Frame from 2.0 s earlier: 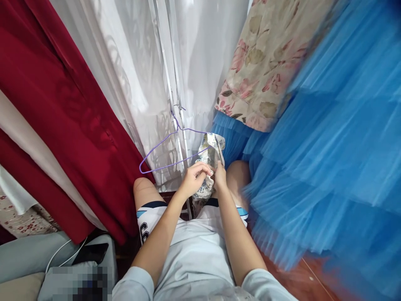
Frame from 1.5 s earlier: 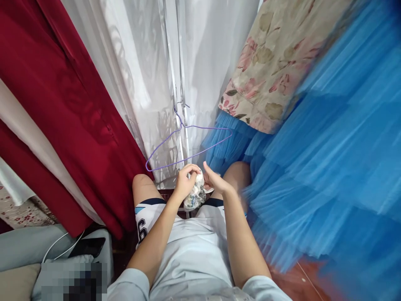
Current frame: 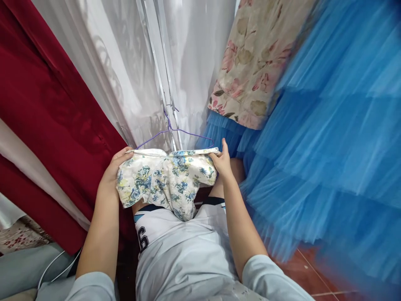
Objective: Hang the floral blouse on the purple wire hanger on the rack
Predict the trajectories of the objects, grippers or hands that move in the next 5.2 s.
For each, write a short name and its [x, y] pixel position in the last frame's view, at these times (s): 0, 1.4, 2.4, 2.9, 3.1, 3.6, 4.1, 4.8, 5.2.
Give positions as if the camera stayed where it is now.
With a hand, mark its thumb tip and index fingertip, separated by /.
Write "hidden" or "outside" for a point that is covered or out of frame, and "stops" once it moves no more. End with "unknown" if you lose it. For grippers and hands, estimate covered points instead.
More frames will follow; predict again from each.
white blouse with blue floral print: [170, 178] [179, 176] hidden hidden hidden [182, 174] [180, 173] [185, 170] [185, 176]
purple wire hanger: [172, 144] [170, 142] hidden hidden hidden [182, 142] stops
left hand: [135, 155]/[134, 153] [127, 156]/[132, 155] unknown
right hand: [210, 154]/[220, 141] [228, 147]/[214, 147] outside/[125, 222] [167, 247]/[148, 219] [178, 213]/[168, 211] [179, 182]/[180, 185] [183, 186]/[184, 191] [180, 142]/[180, 147] [178, 150]/[179, 155]

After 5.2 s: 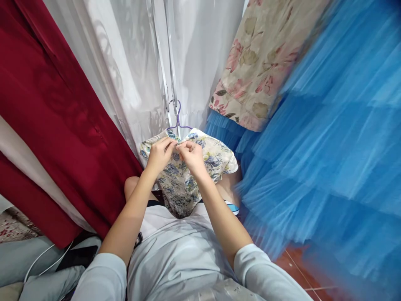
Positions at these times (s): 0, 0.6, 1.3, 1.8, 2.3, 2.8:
white blouse with blue floral print: [184, 174] [176, 167] [200, 163] [206, 158] [205, 187] [190, 185]
left hand: [175, 143]/[177, 144] [126, 139]/[130, 141] [175, 171]/[175, 175] [196, 167]/[198, 163] [193, 184]/[193, 169] [151, 181]/[151, 180]
right hand: [178, 148]/[179, 152] [179, 174]/[180, 177] [203, 180]/[203, 179] [204, 158]/[200, 154] [200, 175]/[199, 176] [212, 150]/[210, 152]

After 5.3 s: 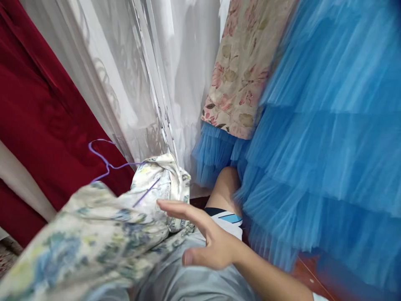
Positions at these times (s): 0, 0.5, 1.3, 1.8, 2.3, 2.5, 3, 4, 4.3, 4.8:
white blouse with blue floral print: hidden hidden [168, 186] [168, 187] [168, 184] [169, 183] [171, 184] [177, 191] [186, 205] [194, 189]
purple wire hanger: hidden hidden [167, 158] [154, 158] stops
right hand: [184, 272]/[165, 206] [183, 232]/[173, 229] [178, 200]/[179, 202] [180, 203]/[183, 211] [176, 202]/[180, 211] [173, 172]/[174, 180] [168, 156]/[169, 162] [175, 198]/[176, 198] [178, 201]/[177, 200] [206, 155]/[208, 156]

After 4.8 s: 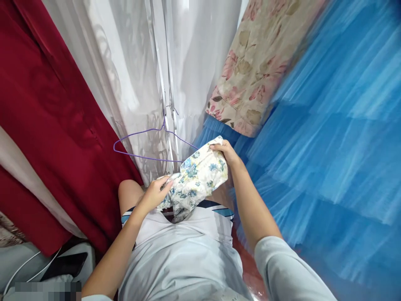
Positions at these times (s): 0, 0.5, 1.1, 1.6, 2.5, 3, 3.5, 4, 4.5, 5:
white blouse with blue floral print: [193, 181] [173, 180] [172, 176] [174, 169] [180, 177] [174, 174] [176, 174] [178, 172] [179, 169] [184, 167]
purple wire hanger: [160, 145] [160, 145] [162, 142] [158, 134] [187, 147] [170, 141] [177, 146] [176, 132] stops
left hand: [173, 184]/[171, 188] [141, 179]/[139, 179] [136, 139]/[137, 132] [142, 136]/[140, 140] [171, 141]/[182, 142] [142, 156]/[139, 152] [144, 174]/[141, 170] [165, 189]/[158, 181] [183, 191]/[188, 190] [179, 129]/[179, 131]
right hand: [209, 148]/[210, 150] [188, 143]/[182, 138] [192, 148]/[189, 147] [203, 128]/[199, 136] [234, 153]/[229, 158] [221, 141]/[219, 150] [179, 188]/[184, 185] [180, 191]/[182, 195] [182, 192]/[184, 194] [186, 192]/[193, 198]

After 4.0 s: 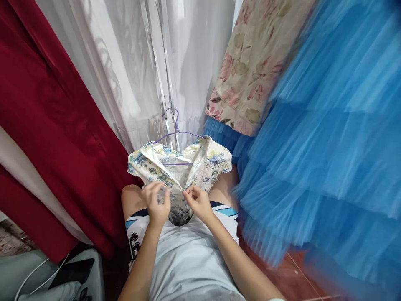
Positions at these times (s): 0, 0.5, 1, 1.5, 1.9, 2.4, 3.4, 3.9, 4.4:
white blouse with blue floral print: [180, 174] [182, 172] [186, 169] [182, 176] [183, 177] [185, 175] [175, 205] [183, 205] [159, 196]
purple wire hanger: [177, 148] [177, 148] [177, 148] [177, 148] [177, 148] [177, 148] [187, 142] [180, 143] [180, 143]
left hand: [168, 191]/[161, 184] [186, 193]/[191, 192] [180, 132]/[179, 134] [177, 149]/[178, 148] [180, 158]/[183, 157] [184, 180]/[186, 175] [169, 177]/[157, 163] [183, 190]/[183, 187] [140, 181]/[144, 171]
right hand: [183, 193]/[186, 196] [185, 194]/[187, 196] [189, 193]/[196, 200] [183, 144]/[179, 142] [180, 141]/[181, 148] [216, 134]/[213, 139] [183, 184]/[186, 190] [179, 191]/[176, 179] [180, 195]/[183, 197]

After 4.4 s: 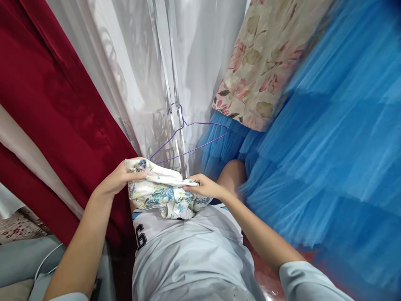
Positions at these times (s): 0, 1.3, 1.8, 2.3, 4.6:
white blouse with blue floral print: [164, 191] [183, 173] [185, 172] [187, 171] [175, 175]
purple wire hanger: [187, 139] [187, 139] [185, 137] [183, 136] [177, 144]
right hand: [185, 190]/[188, 193] [217, 144]/[227, 145] unknown

